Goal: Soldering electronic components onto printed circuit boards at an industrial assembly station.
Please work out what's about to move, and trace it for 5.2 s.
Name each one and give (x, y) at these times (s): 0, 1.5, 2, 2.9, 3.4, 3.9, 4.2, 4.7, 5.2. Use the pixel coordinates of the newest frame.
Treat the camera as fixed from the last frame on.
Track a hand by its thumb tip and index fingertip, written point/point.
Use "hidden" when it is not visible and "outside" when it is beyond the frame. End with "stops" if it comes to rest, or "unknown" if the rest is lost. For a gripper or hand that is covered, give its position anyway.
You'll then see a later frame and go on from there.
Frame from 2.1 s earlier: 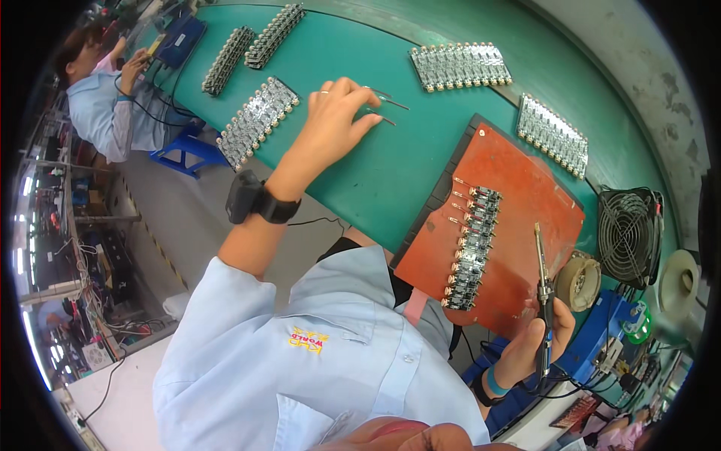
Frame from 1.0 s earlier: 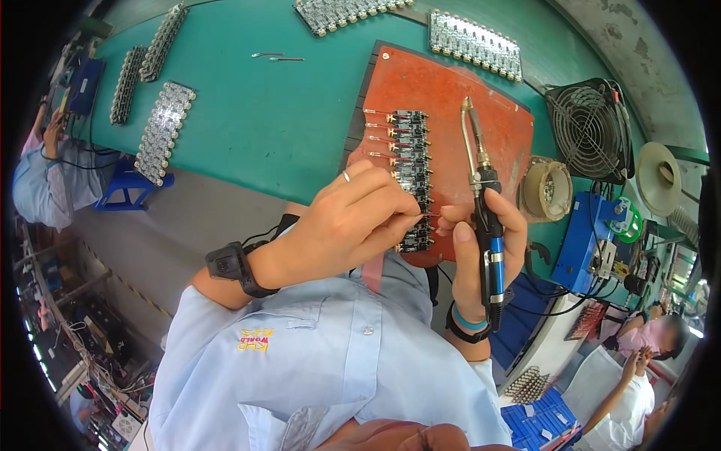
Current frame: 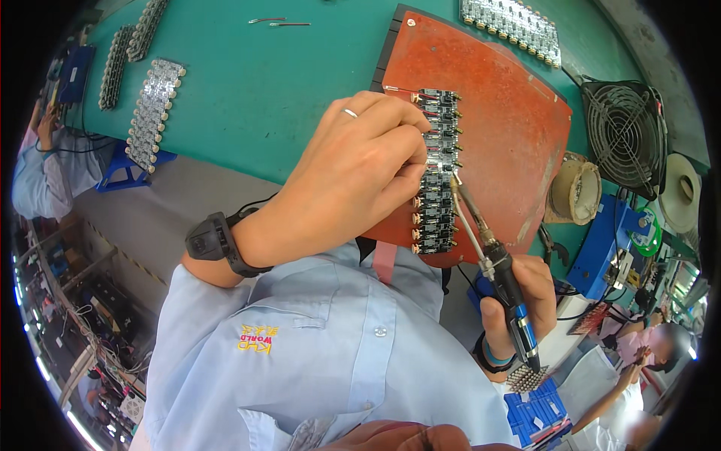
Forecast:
black and blue soldering iron: (497, 265) (537, 210) (538, 207) (502, 223) (511, 225) (525, 279) (495, 278) (486, 271) (483, 275)
small LED with red leads: (291, 24) (291, 24) (292, 27) (454, 246) (450, 245) hidden hidden hidden hidden
left hand: (410, 166)/(408, 162) (405, 166)/(403, 157) (284, 26)/(278, 19) (434, 251)/(448, 244) (426, 242)/(433, 239) (413, 182)/(412, 179) stops
right hand: (474, 302)/(518, 263) (530, 246)/(552, 206) (536, 235)/(548, 200) (466, 242)/(497, 212) (476, 246)/(514, 213) (501, 324)/(545, 277) (467, 320)/(513, 281) (463, 308)/(505, 271) (458, 308)/(500, 275)

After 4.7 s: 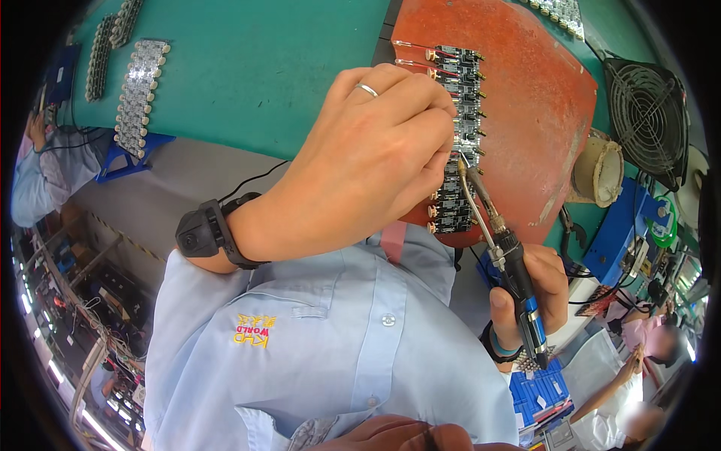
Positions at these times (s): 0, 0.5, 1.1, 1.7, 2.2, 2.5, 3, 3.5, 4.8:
black and blue soldering iron: (508, 254) (505, 258) (568, 223) (616, 235) (538, 269) (518, 259) (519, 259) (613, 236) (587, 220)
right hand: (481, 293)/(528, 255) (476, 293)/(523, 259) (565, 265)/(586, 214) (608, 292)/(611, 257) (514, 320)/(557, 274) (494, 300)/(537, 262) (493, 302)/(537, 262) (608, 287)/(608, 256) (593, 252)/(592, 216)

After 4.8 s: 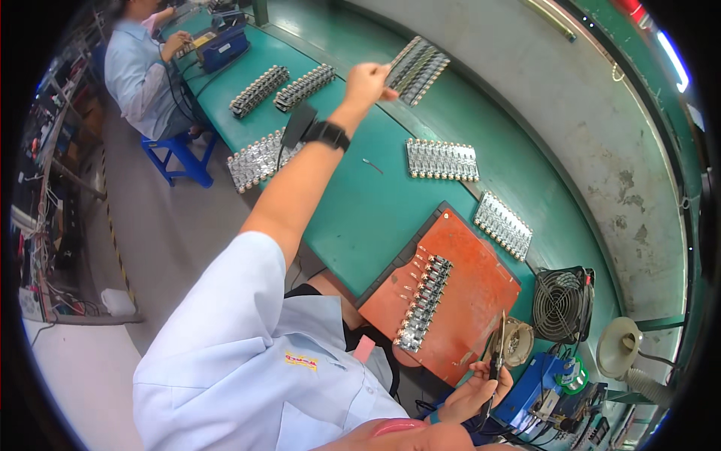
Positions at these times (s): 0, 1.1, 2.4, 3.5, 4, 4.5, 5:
black and blue soldering iron: (496, 366) (481, 369) (447, 338) (451, 338) (473, 378) (435, 382) (433, 379)
small LED with red leads: (373, 166) hidden (417, 342) (414, 340) hidden hidden hidden
dark circuit board panel: (416, 70) (363, 121) stops
left hand: (388, 67)/(392, 77) (373, 168)/(369, 160) (404, 343)/(410, 337) (398, 338)/(401, 335) (408, 311)/(408, 308) stops
right hand: (498, 383)/(501, 366) (483, 392)/(491, 368) (420, 345)/(443, 330) (424, 350)/(446, 336) (457, 403)/(485, 382) (412, 401)/(448, 382) (412, 396)/(444, 378)

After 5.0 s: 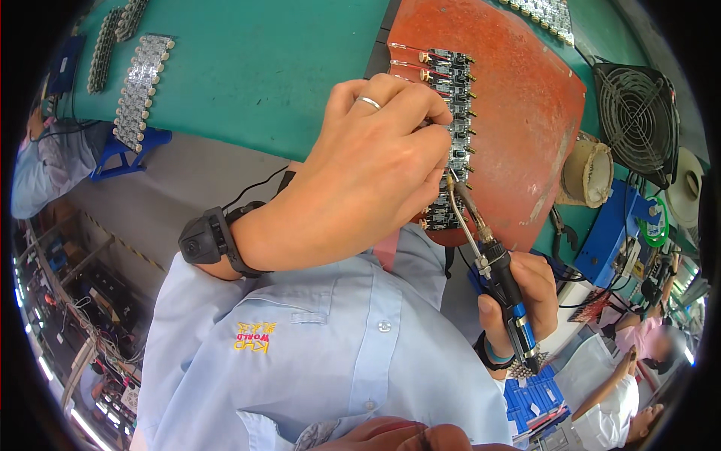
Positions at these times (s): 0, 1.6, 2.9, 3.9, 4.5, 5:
black and blue soldering iron: (497, 266) (548, 276) (544, 188) (569, 175) (567, 181) (564, 164)
right hand: (472, 298)/(514, 265) (518, 312)/(562, 267) (531, 206)/(554, 179) (574, 192)/(579, 162) stops

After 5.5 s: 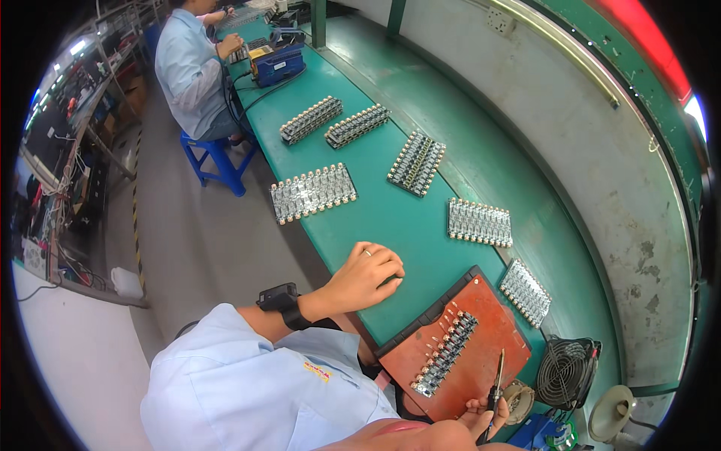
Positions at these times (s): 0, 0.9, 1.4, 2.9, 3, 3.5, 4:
black and blue soldering iron: (493, 397) (496, 409) (524, 419) (519, 404) (520, 405) (508, 413) (497, 413)
left hand: (396, 282)/(397, 277) (387, 271)/(390, 267) (389, 266)/(390, 261) (244, 375)/(246, 380) (271, 338)/(270, 337) (384, 253)/(384, 247) (389, 273)/(392, 268)
right hand: (492, 413)/(504, 398) (489, 414)/(503, 404) (518, 416)/(531, 408) (506, 402)/(514, 387) (506, 407)/(516, 392) (507, 426)/(519, 409) (487, 423)/(502, 414)

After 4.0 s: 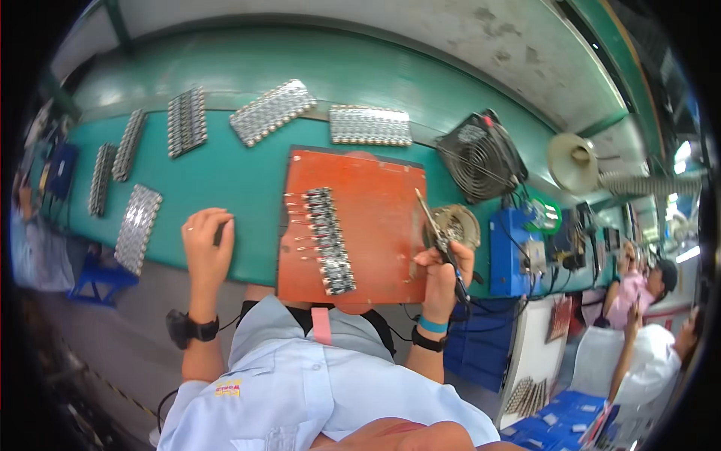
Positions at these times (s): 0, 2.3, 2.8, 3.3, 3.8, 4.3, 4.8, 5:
black and blue soldering iron: (444, 247) hidden hidden (453, 228) (442, 235) (444, 232) (445, 234) (462, 227)
silver-backed circuit board panel: (273, 112) (273, 112) (273, 112) (273, 112) (273, 112) (273, 112) (289, 103) (260, 88)
left hand: (230, 226)/(227, 221) (227, 311)/(238, 299) (242, 351)/(260, 328) (256, 222)/(256, 222) (247, 221)/(247, 223) (264, 174)/(254, 155) (297, 121)/(278, 89) (261, 92)/(255, 81)

